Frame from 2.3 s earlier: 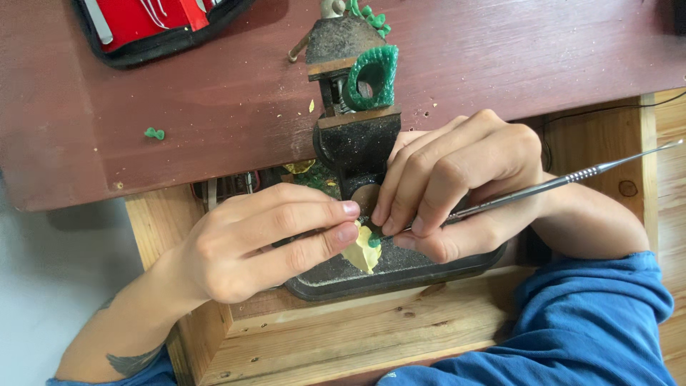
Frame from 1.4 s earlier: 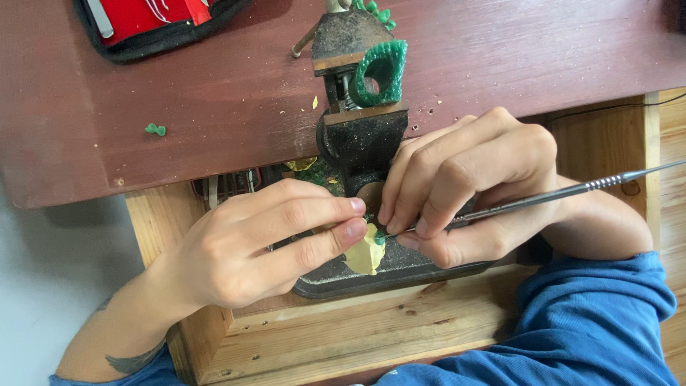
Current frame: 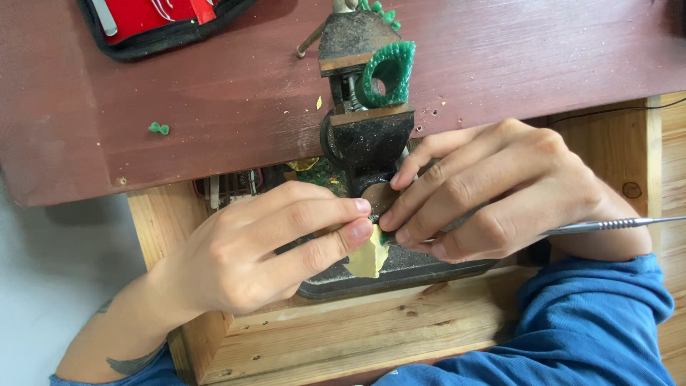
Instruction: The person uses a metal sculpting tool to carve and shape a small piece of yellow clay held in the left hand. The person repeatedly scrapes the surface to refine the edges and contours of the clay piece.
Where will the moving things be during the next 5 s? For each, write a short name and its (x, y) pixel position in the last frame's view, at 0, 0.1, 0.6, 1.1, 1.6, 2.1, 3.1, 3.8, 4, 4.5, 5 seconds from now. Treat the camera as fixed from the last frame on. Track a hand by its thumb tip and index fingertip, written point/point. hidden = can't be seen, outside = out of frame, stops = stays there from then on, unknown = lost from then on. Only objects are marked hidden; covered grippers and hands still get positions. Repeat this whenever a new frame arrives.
metal sculpting tool: (544, 232) (543, 230) (544, 233) (545, 236) (546, 232) (546, 231) (541, 232) (538, 211) (537, 210) (538, 212) (534, 203)
right hand: (431, 258)/(448, 262) (435, 254)/(455, 258) (429, 258)/(450, 259) (424, 260)/(449, 260) (426, 260)/(450, 258) (439, 261)/(446, 255) (422, 261)/(441, 250) (404, 258)/(436, 242) (402, 252)/(439, 239) (408, 257)/(434, 245) (406, 249)/(434, 234)

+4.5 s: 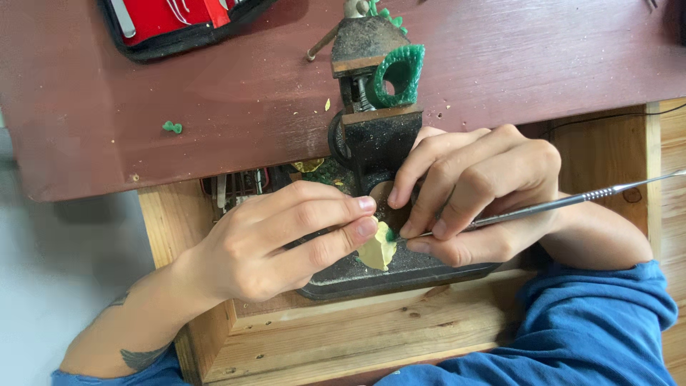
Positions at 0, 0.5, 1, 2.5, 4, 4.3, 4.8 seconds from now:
metal sculpting tool: (541, 206) (537, 198) (535, 200) (546, 233) (550, 236) (546, 215) (545, 178)
right hand: (415, 251)/(440, 239) (412, 243)/(440, 228) (412, 245)/(438, 230) (433, 257)/(449, 248) (425, 251)/(451, 245) (413, 240)/(447, 237) (422, 242)/(441, 231)

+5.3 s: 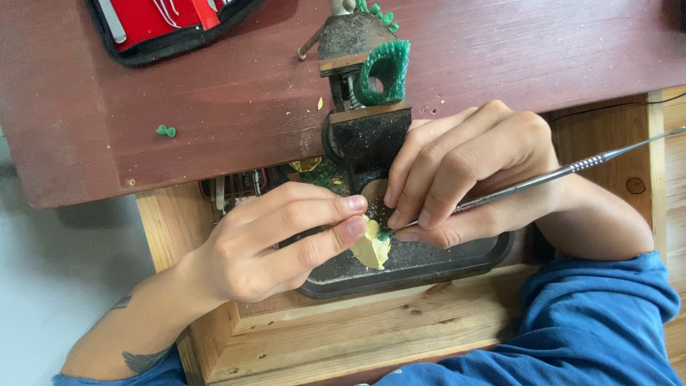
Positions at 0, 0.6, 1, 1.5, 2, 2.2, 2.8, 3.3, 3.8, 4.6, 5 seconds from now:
yellow dental model with green wax: (370, 244) (369, 246) (371, 246) (375, 243) (375, 244) (376, 244) (375, 245) (352, 261) (339, 239) (348, 223) (348, 214)
metal sculpting tool: hidden hidden hidden (530, 261) (520, 274) (520, 275) hidden (505, 58) (456, 21) (507, 38) (507, 38)
small brush with reddish-brown handle: hidden hidden hidden hidden hidden hidden hidden (414, 189) (414, 189) (421, 188) (438, 279)
left hand: (343, 239)/(360, 223) (352, 236)/(359, 222) (348, 238)/(359, 225) (355, 244)/(352, 228) (356, 249)/(353, 231) (355, 249)/(351, 230) (353, 241)/(352, 229) (340, 251)/(343, 253) (305, 229)/(332, 230) (339, 228)/(339, 227) (326, 206)/(339, 210)
right hand: (404, 241)/(429, 230) (414, 245)/(434, 234) (427, 247)/(437, 236) (407, 247)/(435, 251) (403, 255)/(433, 262) (408, 249)/(434, 257) (413, 263)/(435, 264) (502, 110)/(504, 97) (470, 50)/(464, 42) (427, 198)/(427, 195) (501, 338)/(425, 275)

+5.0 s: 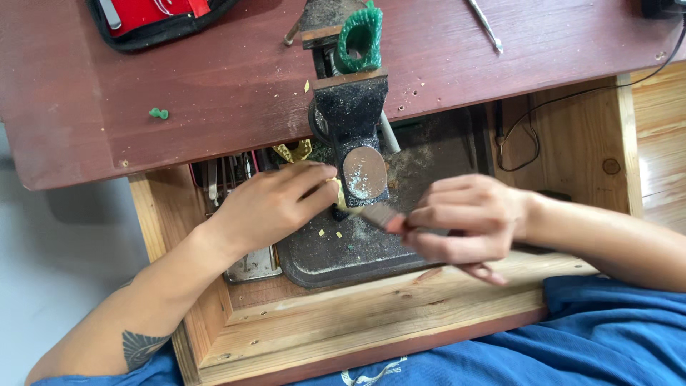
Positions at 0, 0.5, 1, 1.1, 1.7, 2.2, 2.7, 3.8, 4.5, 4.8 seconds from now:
yellow dental model with green wax: (337, 194) (334, 201) (326, 207) (323, 207) (327, 206) (328, 203) (330, 200) (351, 218) (410, 272) (396, 206)
small brush with reddish-brown handle: (418, 235) (402, 239) (400, 237) (419, 237) (410, 230) (413, 231) (430, 248) (407, 181) (431, 141) (431, 141)
left hand: (316, 187)/(328, 189) (314, 199)/(325, 195) (309, 194)/(328, 201) (304, 198)/(333, 195) (328, 212)/(336, 201) (328, 210)/(336, 196) (313, 198)/(339, 190) (330, 230)/(324, 239) (387, 298)/(376, 306) (390, 237)/(365, 245)
right hand: (477, 284)/(409, 241) (443, 288)/(390, 245) (392, 247)/(407, 243) (400, 225)/(425, 243) (427, 293)/(412, 231) (404, 245)/(409, 227) (408, 243)/(418, 241) (404, 196)/(408, 172) (447, 277)/(452, 237) (394, 239)/(442, 149)

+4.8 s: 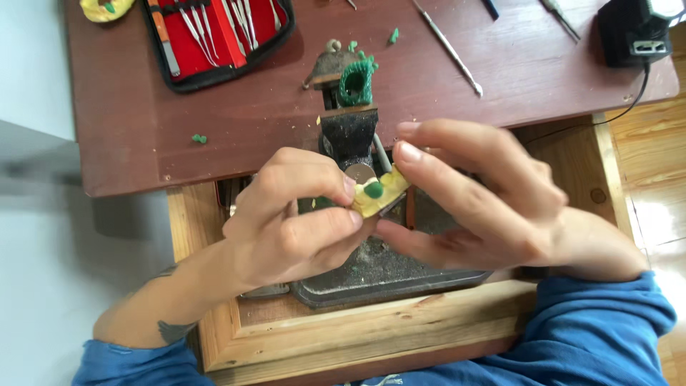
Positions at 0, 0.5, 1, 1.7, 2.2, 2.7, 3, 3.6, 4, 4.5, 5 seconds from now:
yellow dental model with green wax: (377, 193) (369, 205) (380, 213) (400, 194) (397, 199) (398, 200) (395, 231) (339, 190) (349, 159) (349, 189) (353, 189)
metal sculpting tool: (444, 42) (444, 42) (444, 42) (444, 42) (444, 42) (444, 42) (444, 42) (443, 35) (477, 5) (542, 105) (542, 146)
left hand: (373, 217)/(352, 218) (380, 224)/(357, 237) (362, 238)/(359, 249) (355, 232)/(370, 208) (368, 216)/(376, 214) (363, 219)/(372, 213) (386, 252)/(380, 196) (369, 211)/(350, 162) (359, 183)/(346, 119) (349, 183)/(337, 153) (361, 179)/(344, 150)
right hand: (380, 225)/(408, 148) (403, 229)/(387, 175) (408, 227)/(403, 218) (406, 206)/(386, 167) (407, 226)/(380, 176) (403, 206)/(376, 171) (421, 266)/(422, 219) (440, 43)/(450, 34) (480, 9)/(477, 13) (564, 142)/(526, 113) (551, 159)/(522, 157)

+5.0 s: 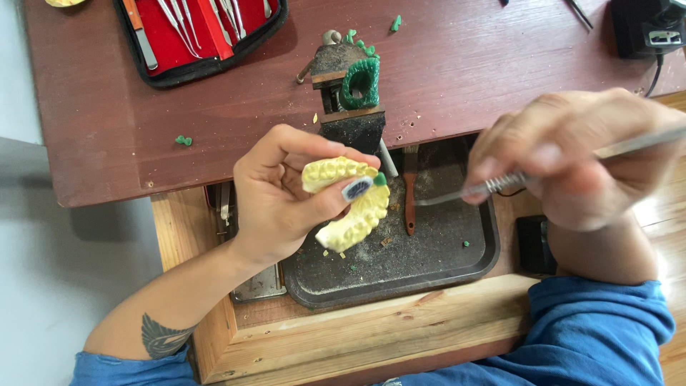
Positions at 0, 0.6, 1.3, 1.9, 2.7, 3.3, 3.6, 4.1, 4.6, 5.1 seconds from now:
yellow dental model with green wax: (348, 200) (343, 192) (346, 193) (346, 194) (352, 189) (356, 189) (356, 189) (355, 187) (347, 197) (324, 238)
metal sculpting tool: (568, 165) (496, 134) (479, 143) (472, 186) (492, 161) (485, 149) (490, 146) (483, 136) (543, 142) (496, 167)
left hand: (357, 189)/(338, 157) (348, 179)/(314, 160) (349, 181)/(317, 159) (352, 179)/(315, 158) (356, 194)/(350, 161) (362, 192)/(359, 156) (361, 189)/(359, 157) (360, 187)/(359, 157) (353, 198)/(350, 161) (320, 238)/(309, 248)
right hand: (570, 173)/(536, 169) (430, 170)/(462, 154) (423, 179)/(447, 169) (401, 205)/(435, 206) (448, 195)/(468, 195) (448, 183)/(462, 182) (446, 183)/(469, 174) (444, 181)/(453, 172) (509, 182)/(536, 162) (444, 216)/(468, 191)

